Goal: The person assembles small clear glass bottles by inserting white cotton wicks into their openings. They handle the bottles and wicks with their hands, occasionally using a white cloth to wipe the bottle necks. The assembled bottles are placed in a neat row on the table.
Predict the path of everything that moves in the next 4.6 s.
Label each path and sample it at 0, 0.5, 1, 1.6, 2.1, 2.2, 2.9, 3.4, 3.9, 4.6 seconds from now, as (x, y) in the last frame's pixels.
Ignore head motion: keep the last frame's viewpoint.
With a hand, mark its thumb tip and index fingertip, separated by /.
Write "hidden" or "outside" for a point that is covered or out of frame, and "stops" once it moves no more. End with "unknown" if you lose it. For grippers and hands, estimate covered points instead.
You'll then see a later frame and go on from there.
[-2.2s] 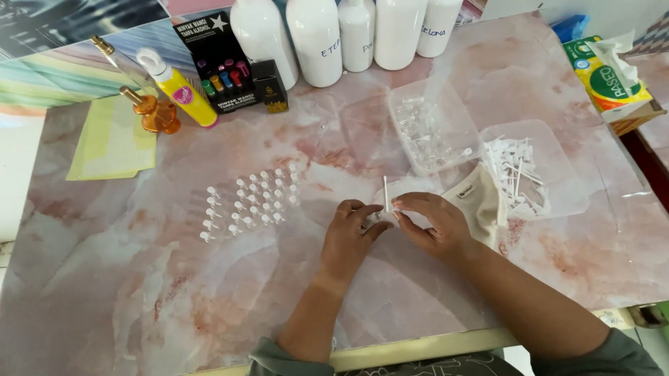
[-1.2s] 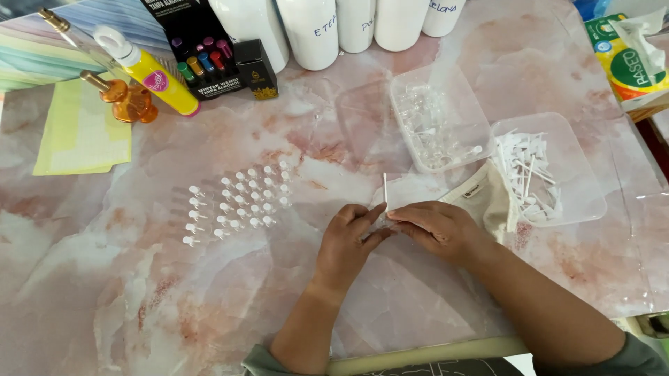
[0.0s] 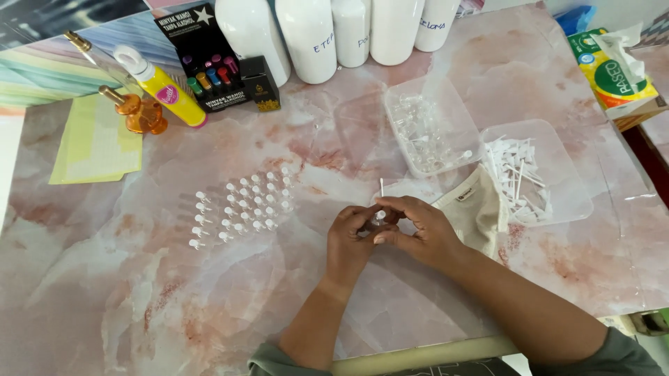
small clear glass bottle with white cap: (380, 216) (383, 208) (377, 215) (297, 215) (287, 220) stops
left hand: (391, 224)/(382, 207) (373, 223)/(358, 183) (372, 222)/(368, 201) (322, 250)/(280, 240) (316, 246)/(273, 234) (315, 245)/(272, 233) (355, 224)/(343, 202) (405, 221)/(400, 202) (442, 179)/(426, 143) (444, 102)/(428, 113)
right hand: (378, 236)/(380, 202) (387, 219)/(385, 201) (379, 222)/(378, 206) (301, 224)/(299, 207) (292, 229)/(289, 209) (293, 228)/(290, 210) (356, 209)/(352, 206) (407, 212)/(405, 207) (436, 165)/(436, 152) (434, 154)/(432, 152)

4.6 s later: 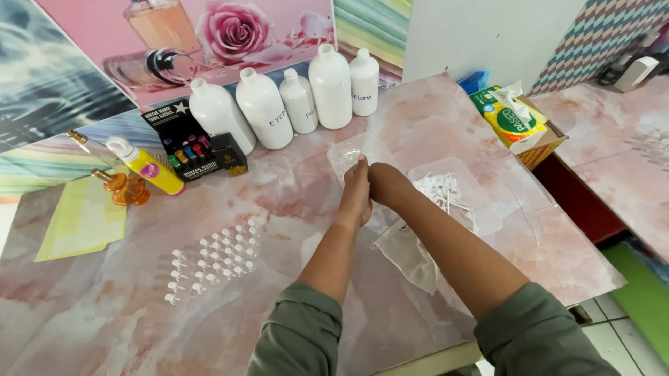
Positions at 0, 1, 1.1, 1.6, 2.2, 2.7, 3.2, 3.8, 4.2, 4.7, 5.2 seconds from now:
small clear glass bottle without cap: hidden (314, 252) (313, 246) (318, 246) (331, 249) (328, 249) (325, 249) (321, 253) (324, 244) stops
white cotton swab: (339, 230) (339, 230) (339, 230) (360, 241) (357, 225) (345, 237) stops
left hand: (364, 151)/(361, 160) (323, 252)/(317, 239) (321, 246)/(317, 236) (319, 246)/(320, 235) (336, 249)/(337, 237) (340, 254)/(335, 232) (338, 254)/(334, 236) (334, 251)/(331, 234) (329, 246)/(327, 232) (332, 246)/(328, 230) (335, 251)/(331, 232)
right hand: (377, 193)/(376, 191) (347, 242)/(347, 235) (354, 238)/(347, 232) (349, 244)/(350, 235) (359, 223)/(363, 207) (351, 236)/(352, 224) (352, 235)/(348, 232) (355, 231)/(353, 235) (348, 229)/(346, 229) (352, 225)/(351, 235) (356, 223)/(353, 232)

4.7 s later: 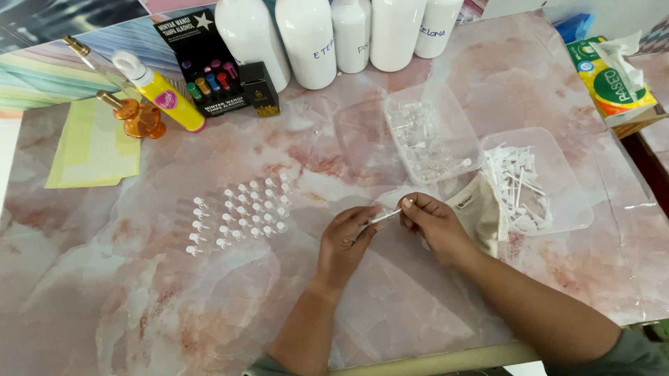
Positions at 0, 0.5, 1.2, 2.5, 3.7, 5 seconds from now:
small clear glass bottle without cap: (369, 222) (372, 225) (373, 236) (378, 230) stops
white cotton swab: (389, 215) (394, 214) (388, 224) (391, 221) (404, 217) (413, 213)
left hand: (379, 223)/(378, 204) (382, 229)/(380, 207) (386, 235)/(383, 234) (392, 237)/(382, 225) (391, 236)/(381, 231) (387, 233)/(380, 228)
right hand: (403, 200)/(400, 210) (409, 199)/(404, 208) (399, 214)/(394, 211) (405, 212)/(403, 207) (412, 200)/(403, 211) (425, 201)/(418, 210)

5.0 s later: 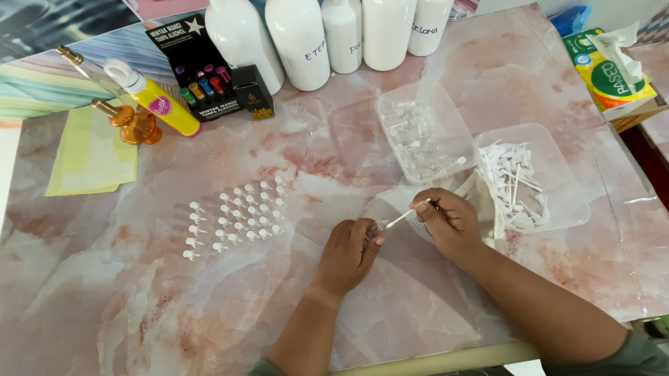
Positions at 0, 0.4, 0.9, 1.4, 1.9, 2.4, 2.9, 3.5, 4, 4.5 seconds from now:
small clear glass bottle without cap: (376, 230) (373, 227) (374, 227) (376, 234) (372, 233) (376, 232) (374, 224) (365, 216) (358, 216) (374, 220)
white cotton swab: (406, 214) (406, 212) (388, 222) (382, 228) (385, 221) (393, 223) (388, 220) (402, 206) (392, 196) (392, 204)
white cloth: (481, 207) (481, 207) (481, 207) (481, 207) (481, 207) (481, 207) (481, 207) (481, 207) (481, 207) (461, 215)
left hand: (382, 234)/(375, 230) (381, 232)/(375, 222) (384, 231)/(375, 216) (389, 243)/(377, 227) (388, 236)/(376, 222) (388, 238)/(376, 226) (383, 234)/(380, 212) (374, 225)/(366, 202) (368, 230)/(353, 200) (381, 232)/(370, 205)
right hand: (419, 201)/(412, 210) (423, 200)/(414, 205) (398, 209)/(395, 215) (396, 224)/(391, 218) (398, 204)/(392, 210) (400, 204)/(391, 214) (395, 214)/(389, 211) (414, 199)/(405, 201) (407, 212)/(396, 212) (435, 235)/(452, 233)

